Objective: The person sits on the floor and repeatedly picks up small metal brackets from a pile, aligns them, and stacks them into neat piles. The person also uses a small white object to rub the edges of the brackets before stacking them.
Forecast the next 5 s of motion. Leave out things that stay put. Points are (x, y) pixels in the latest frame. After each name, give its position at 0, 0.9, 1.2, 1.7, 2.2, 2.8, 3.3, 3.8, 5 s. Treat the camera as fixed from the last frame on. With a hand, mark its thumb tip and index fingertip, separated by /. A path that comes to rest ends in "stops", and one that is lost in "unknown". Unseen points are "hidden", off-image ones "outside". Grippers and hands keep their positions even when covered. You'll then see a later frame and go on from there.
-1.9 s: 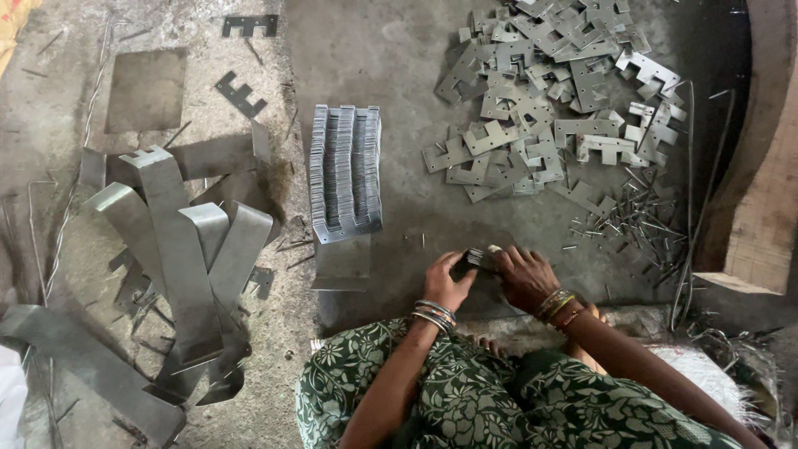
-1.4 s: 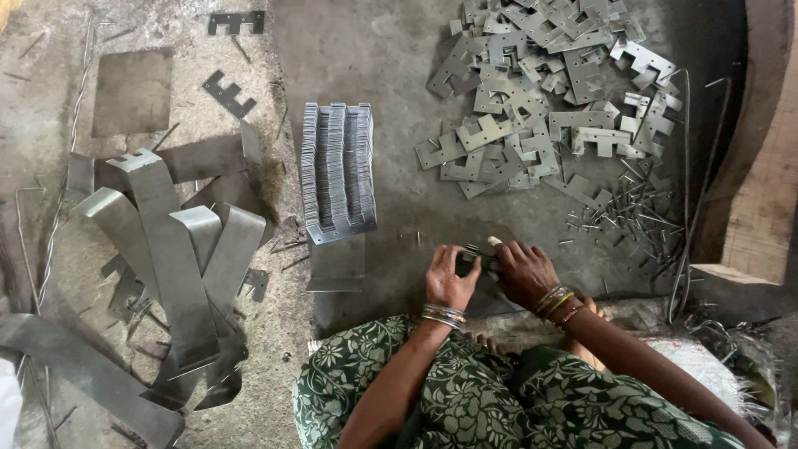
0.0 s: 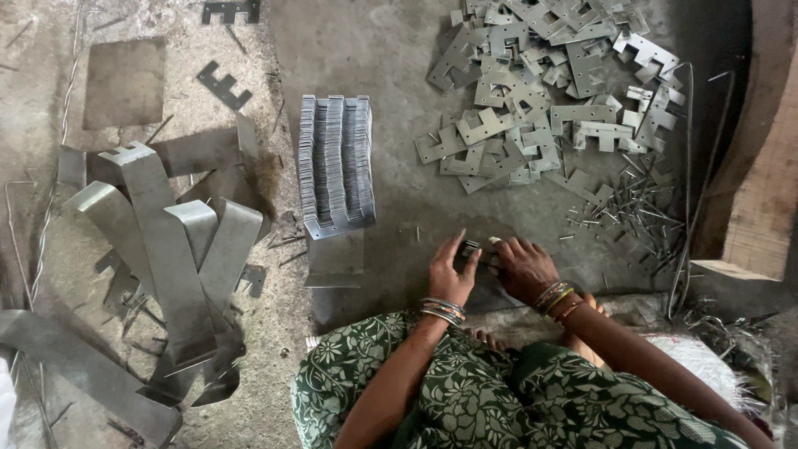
small bundle of E-shaped metal plates: (480, 254) (489, 254) (489, 253) (490, 251) (488, 250) (489, 242) (520, 276) (534, 280) (524, 276)
left hand: (478, 250)/(463, 229) (455, 244)/(464, 234) (465, 250)/(467, 233) (467, 246)/(470, 232) (468, 245)/(472, 231) (466, 241)/(463, 225) (497, 268)/(497, 260) (510, 269)/(512, 257) (495, 248)/(487, 247)
right hand: (499, 270)/(497, 244) (501, 270)/(520, 244) (502, 270)/(516, 244) (501, 268)/(512, 243) (496, 266)/(502, 242) (506, 259)/(514, 239) (542, 278)/(521, 272) (551, 272)/(529, 271) (539, 286)/(525, 280)

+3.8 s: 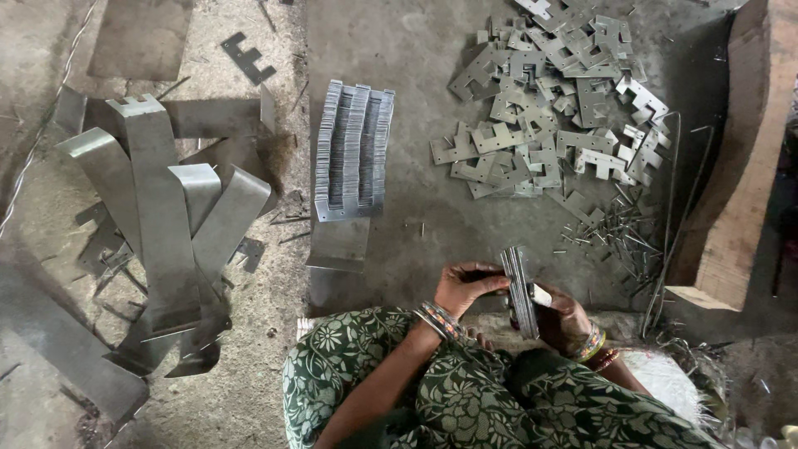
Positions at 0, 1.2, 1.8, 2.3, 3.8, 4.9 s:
small bundle of E-shaped metal plates: (520, 293) (509, 289) (493, 278) (478, 277) (486, 250) (489, 246)
single shiny E-shaped metal plate: hidden hidden (478, 263) (466, 272) (430, 191) (417, 178)
left hand: (500, 279)/(502, 269) (487, 259)/(479, 256) (462, 254)/(456, 251) (456, 253)/(446, 228) (387, 203)/(374, 193) (386, 199)/(377, 190)
right hand: (536, 288)/(515, 286) (521, 301)/(507, 295) (502, 292)/(491, 275) (478, 291)/(468, 274) (503, 266)/(501, 247) (510, 265)/(505, 243)

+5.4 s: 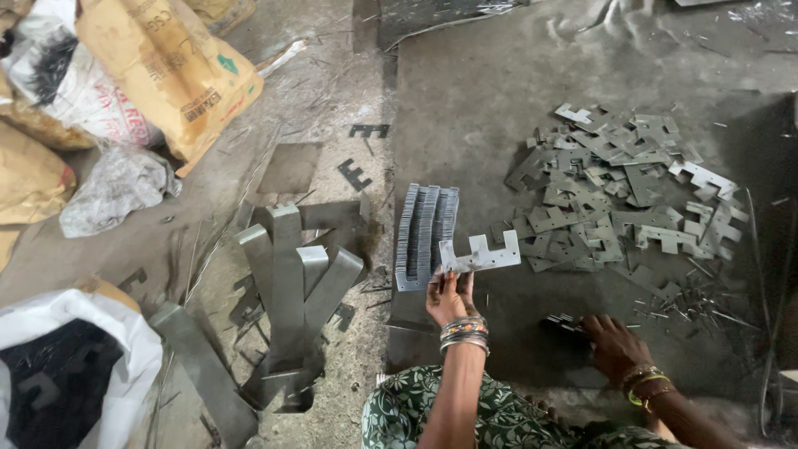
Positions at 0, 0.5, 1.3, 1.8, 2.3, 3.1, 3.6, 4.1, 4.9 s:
small bundle of E-shaped metal plates: (570, 327) (565, 319) (557, 306) (552, 325) (551, 323) (417, 288) stops
single shiny E-shaped metal plate: (480, 256) (356, 288) hidden hidden hidden hidden hidden hidden hidden
left hand: (451, 274)/(442, 270) (331, 300)/(325, 297) (501, 281)/(497, 278) (536, 318)/(541, 292) (534, 317)/(525, 296) (400, 292)/(392, 267) (405, 305)/(391, 257) (491, 357)/(487, 330) (505, 350)/(499, 338)
right hand: (593, 347)/(586, 322) (566, 303)/(566, 284) (588, 326)/(585, 299) (558, 346)/(577, 311) (570, 343)/(576, 313) (531, 349)/(543, 317) (547, 344)/(555, 322) (567, 247)/(584, 217) (544, 286)/(548, 252)

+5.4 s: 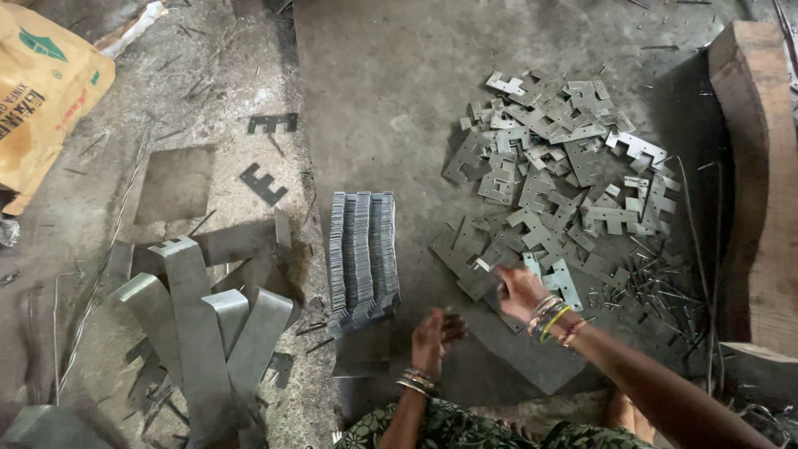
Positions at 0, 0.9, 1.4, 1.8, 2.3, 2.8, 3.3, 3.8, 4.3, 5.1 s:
handful of E-shaped metal plates: (451, 328) (435, 344) (439, 342) (444, 343) (437, 335) (443, 334) (443, 335) (445, 331) (448, 328) (443, 346)
left hand: (435, 312)/(447, 309) (408, 309)/(440, 319) (438, 313)/(448, 321) (440, 314)/(453, 326) (442, 317)/(444, 318) (449, 316)/(445, 310) (429, 306)/(453, 315) (428, 303)/(451, 310) (418, 304)/(455, 307) (420, 316)/(419, 312)
right hand: (501, 294)/(488, 273) (468, 282)/(465, 262) (500, 289)/(471, 266) (499, 283)/(469, 269) (521, 280)/(497, 265) (530, 270)/(515, 265) (473, 256)/(488, 243) (503, 258)/(506, 249) (516, 305)/(520, 288) (547, 241)/(548, 215)

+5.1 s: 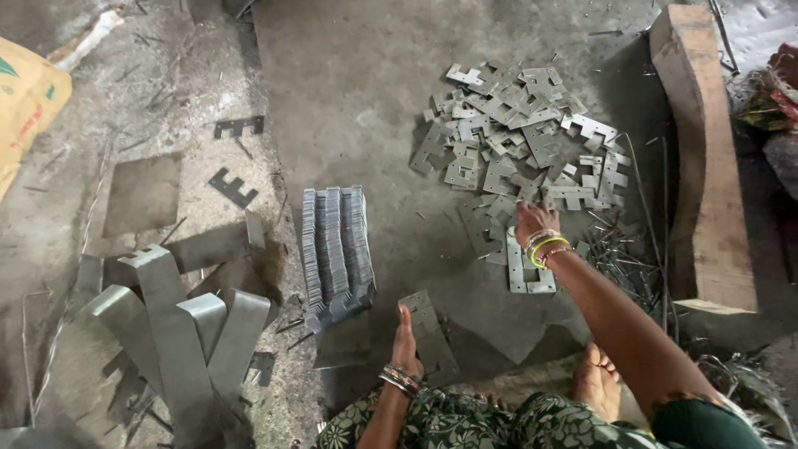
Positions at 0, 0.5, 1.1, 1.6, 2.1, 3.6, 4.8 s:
handful of E-shaped metal plates: (428, 334) (446, 312) (452, 318) (447, 322) (442, 329) (424, 319) (442, 307)
left hand: (402, 307)/(403, 304) (415, 295)/(433, 301) (423, 299)/(443, 299) (422, 299)/(437, 300) (417, 309)/(424, 307) (415, 310)/(424, 312) (454, 305)/(454, 295)
right hand: (517, 223)/(516, 198) (500, 279)/(494, 251) (515, 279)/(517, 262) (529, 273)/(527, 247) (468, 234)/(481, 224) (490, 227)/(506, 211) (500, 285)/(473, 270)

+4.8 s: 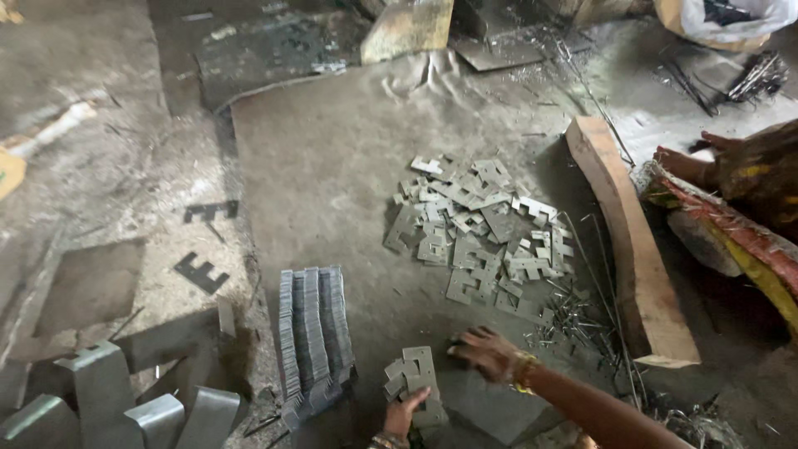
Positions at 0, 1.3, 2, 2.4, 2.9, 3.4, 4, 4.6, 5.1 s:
handful of E-shaped metal plates: (418, 387) (443, 365) (466, 369) (411, 369) (330, 384) (333, 392) (341, 398) (352, 390) (362, 386)
left hand: (430, 383)/(429, 372) (402, 342)/(414, 331) (466, 378)/(459, 356) (399, 382)/(400, 365) (329, 407)/(310, 354) (336, 403)/(280, 362) (308, 419)/(281, 367) (367, 424)/(364, 419) (389, 429)/(384, 420)
right hand: (474, 358)/(446, 344) (461, 370)/(467, 339) (476, 387)/(479, 340) (484, 377)/(485, 348) (493, 377)/(488, 353) (414, 393)/(418, 342) (355, 419)/(352, 347) (365, 391)/(325, 369) (367, 393)/(332, 365)

